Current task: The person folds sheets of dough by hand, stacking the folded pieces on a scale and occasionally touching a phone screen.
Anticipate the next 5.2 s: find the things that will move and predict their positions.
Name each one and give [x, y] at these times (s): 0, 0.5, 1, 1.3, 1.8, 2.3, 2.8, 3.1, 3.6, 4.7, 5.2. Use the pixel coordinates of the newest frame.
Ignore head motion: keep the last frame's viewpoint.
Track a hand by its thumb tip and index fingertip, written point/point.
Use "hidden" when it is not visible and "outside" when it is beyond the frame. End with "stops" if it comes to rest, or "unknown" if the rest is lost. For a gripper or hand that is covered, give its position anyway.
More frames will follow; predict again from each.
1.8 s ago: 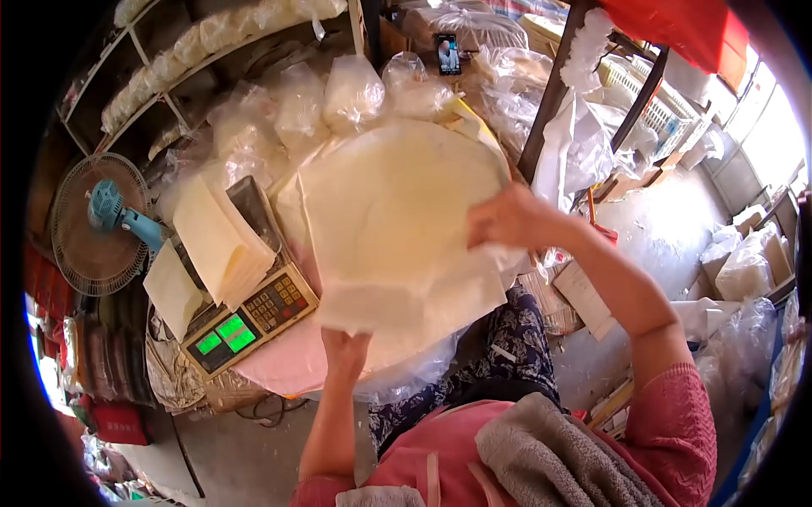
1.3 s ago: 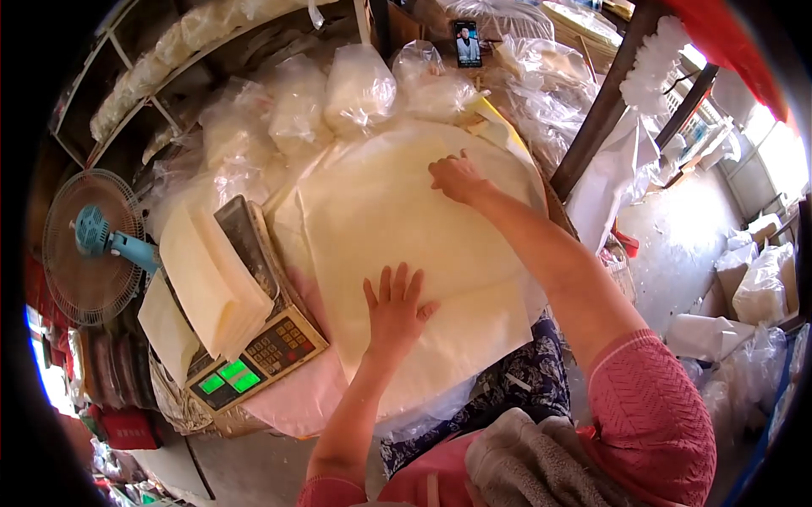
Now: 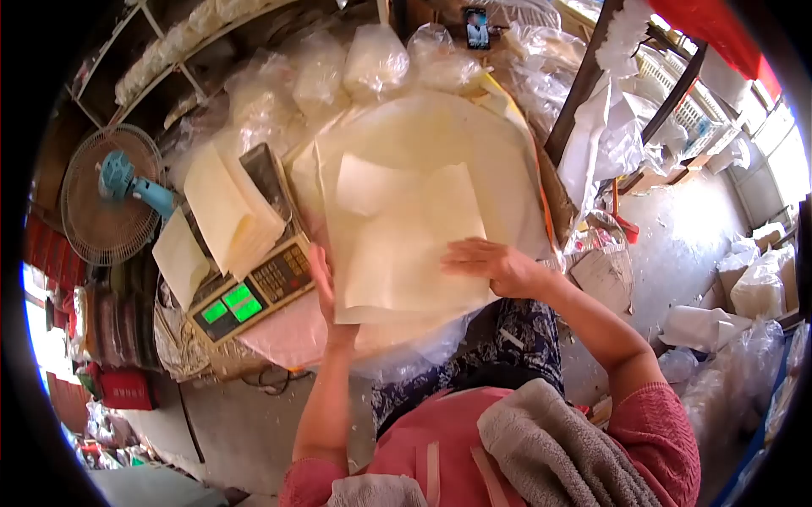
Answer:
pale thin dough sheet: [409, 241] [411, 215] [412, 219] [416, 218] [415, 186] [420, 189] [396, 219] [184, 172] [218, 211] [219, 193] [226, 198]
left hand: [364, 274]/[322, 247] [371, 258]/[355, 235] [408, 277]/[394, 241] [375, 261]/[372, 242] [372, 190]/[355, 168] [391, 193]/[372, 172] [397, 257]/[366, 222] [199, 204]/[166, 171] [208, 220]/[192, 196] [244, 187]/[232, 179] [196, 183]/[170, 183]
right hand: [495, 271]/[448, 266] [467, 240]/[474, 238] [452, 272]/[441, 221] [477, 259]/[460, 220] [452, 170]/[472, 181] [456, 173]/[471, 176] [457, 287]/[448, 280] [486, 302]/[477, 295] [479, 312]/[470, 305] [255, 267]/[236, 238] [262, 257]/[254, 243]

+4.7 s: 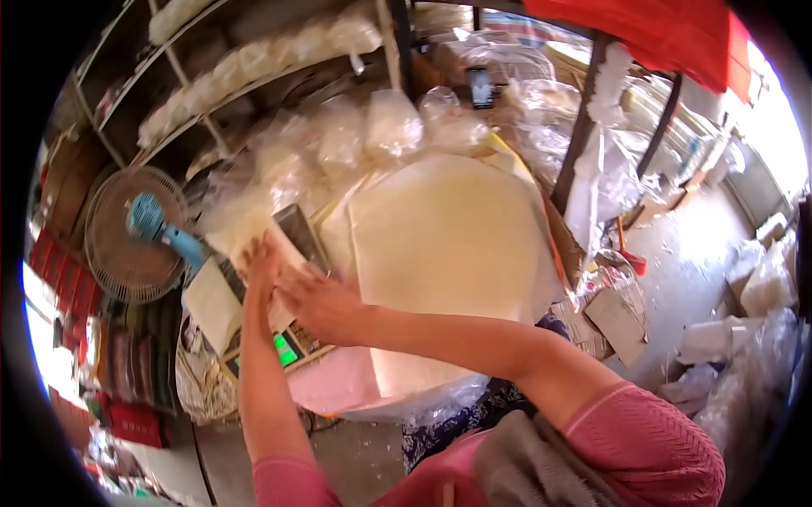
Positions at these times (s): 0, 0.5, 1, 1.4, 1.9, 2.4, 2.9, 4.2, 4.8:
pale thin dough sheet: [260, 247] [264, 253] [278, 257] [282, 267] [285, 265] [269, 260] stops
pale thin dough sheet: [441, 260] [441, 260] [441, 260] [441, 260] [441, 260] [441, 260] [438, 278] [441, 273] [439, 265]
left hand: [278, 244]/[265, 235] [229, 236]/[203, 233] [268, 228]/[243, 230] [269, 230]/[243, 226] [266, 234]/[249, 235] [336, 308]/[323, 291] [385, 366]/[392, 360] [445, 355]/[415, 330] [447, 355]/[416, 328]
right hand: [300, 316]/[282, 289] [303, 308]/[295, 295] [301, 309]/[291, 293] [336, 330]/[307, 298] [497, 455]/[458, 444] [476, 381]/[450, 341] [482, 366]/[471, 344] [442, 324]/[443, 317] [467, 255]/[474, 251]

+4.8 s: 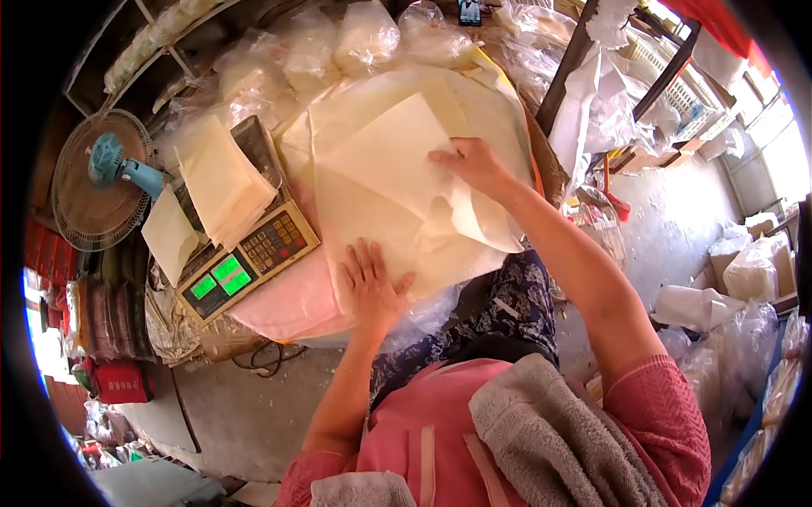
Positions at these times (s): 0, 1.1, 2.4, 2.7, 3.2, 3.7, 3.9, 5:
pale thin dough sheet: [406, 177] [409, 192] [401, 184] [399, 183] [407, 175] [397, 156] [398, 146] [420, 124]
left hand: [408, 275]/[374, 244] [459, 284]/[466, 261] [457, 288]/[465, 265] [456, 289]/[465, 265] [456, 290]/[465, 267] [357, 231]/[365, 226] [360, 202]/[352, 183] [390, 201]/[369, 181]
right hand: [432, 162]/[442, 159] [457, 207]/[453, 201] [441, 217]/[441, 212] [443, 196]/[446, 196] [413, 223]/[404, 184] [373, 209]/[384, 158] [379, 187]/[394, 155] [453, 68]/[466, 69]

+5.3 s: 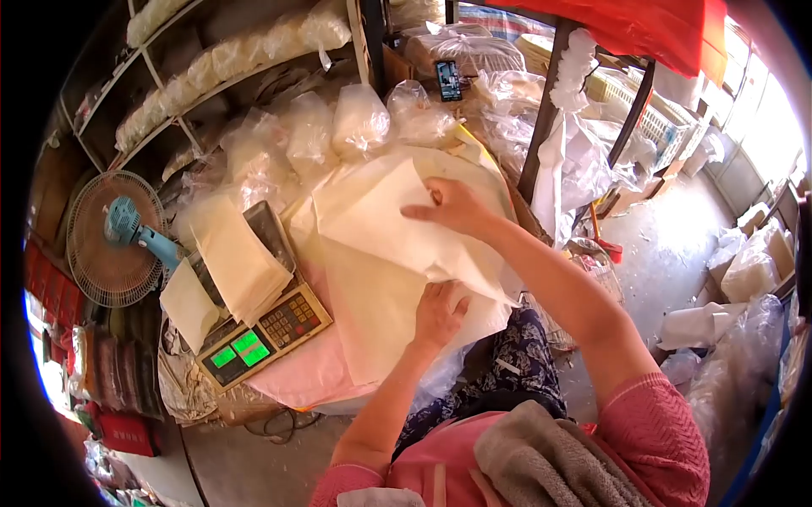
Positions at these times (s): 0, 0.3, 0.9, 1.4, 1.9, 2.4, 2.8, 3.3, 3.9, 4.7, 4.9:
pale thin dough sheet: [406, 222] [404, 229] [414, 219] [396, 206] [400, 193] [453, 167] [586, 148] [580, 279] [364, 132] [410, 251] [411, 262]
left hand: [464, 301]/[459, 285] [469, 291]/[457, 274] [478, 315]/[480, 289] [402, 279]/[405, 274] [376, 253]/[352, 240] [373, 253]/[348, 243] [375, 253]/[349, 243] [486, 347]/[480, 341] [273, 262]/[248, 236] [357, 288]/[340, 269] [415, 321]/[397, 292]
right hand: [410, 220]/[423, 196] [465, 303]/[463, 256] [460, 199]/[461, 198] [427, 174]/[418, 157] [345, 221]/[348, 217] [487, 106]/[492, 107] [707, 97]/[701, 92] [680, 201]/[678, 193] [569, 162]/[563, 157] [474, 243]/[482, 240] [473, 250]/[481, 239]

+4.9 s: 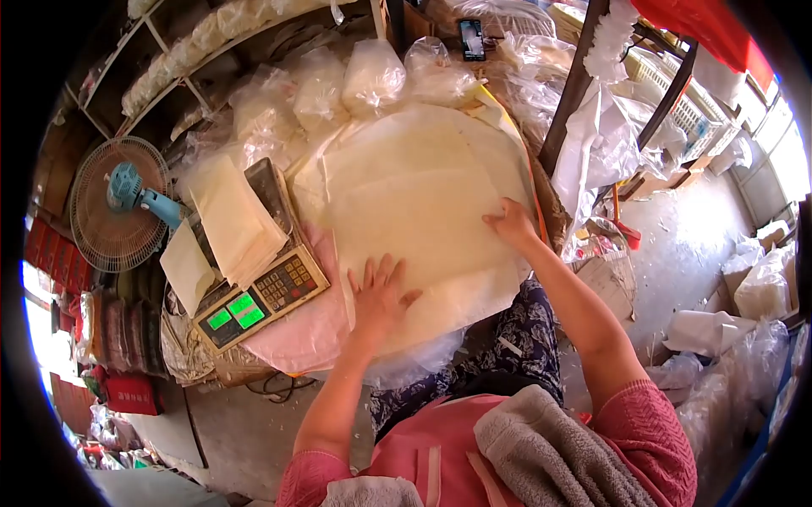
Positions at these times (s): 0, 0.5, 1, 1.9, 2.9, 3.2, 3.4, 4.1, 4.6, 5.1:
pale thin dough sheet: [416, 228] [411, 225] [416, 199] [421, 234] [419, 209] [419, 203] [413, 227] [220, 213] [229, 214] [227, 211]
left hand: [415, 292]/[399, 260] [400, 289]/[402, 265] [426, 310]/[413, 264] [391, 278]/[367, 247] [408, 217]/[381, 196] [390, 224]/[363, 212] [414, 259]/[402, 255] [212, 229]/[192, 211] [224, 231]/[212, 215] [209, 213]/[214, 215]
right hand: [484, 220]/[494, 209] [454, 267]/[447, 246] [467, 203]/[464, 201] [475, 258]/[479, 246] [462, 201]/[478, 207] [468, 203]/[476, 206] [462, 238]/[465, 244] [444, 352]/[427, 317] [458, 336]/[436, 318] [462, 329]/[440, 316]

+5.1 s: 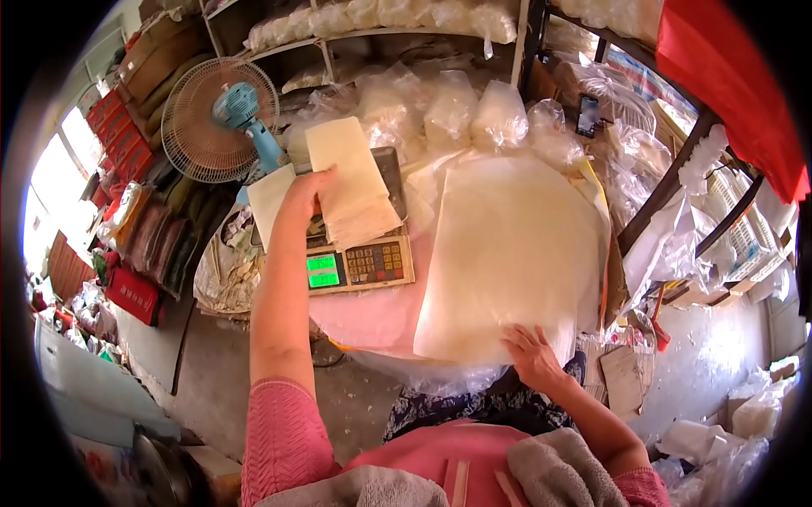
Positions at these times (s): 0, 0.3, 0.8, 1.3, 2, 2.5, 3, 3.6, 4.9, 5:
left hand: [335, 168]/[334, 172] [314, 134]/[313, 144] [321, 151]/[309, 152] [393, 238]/[423, 213] [486, 311]/[488, 277] [486, 315]/[486, 281] [466, 282]/[472, 267] [462, 303]/[455, 285] [493, 257]/[483, 234] [494, 257]/[483, 234]
right hand: [519, 359]/[505, 341] [518, 360]/[506, 343] [520, 359]/[508, 340] [570, 338]/[558, 324] [537, 238]/[540, 236] [516, 284]/[517, 259] [505, 288]/[498, 258] [544, 315]/[544, 306] [552, 179]/[563, 170] [566, 139]/[580, 131]

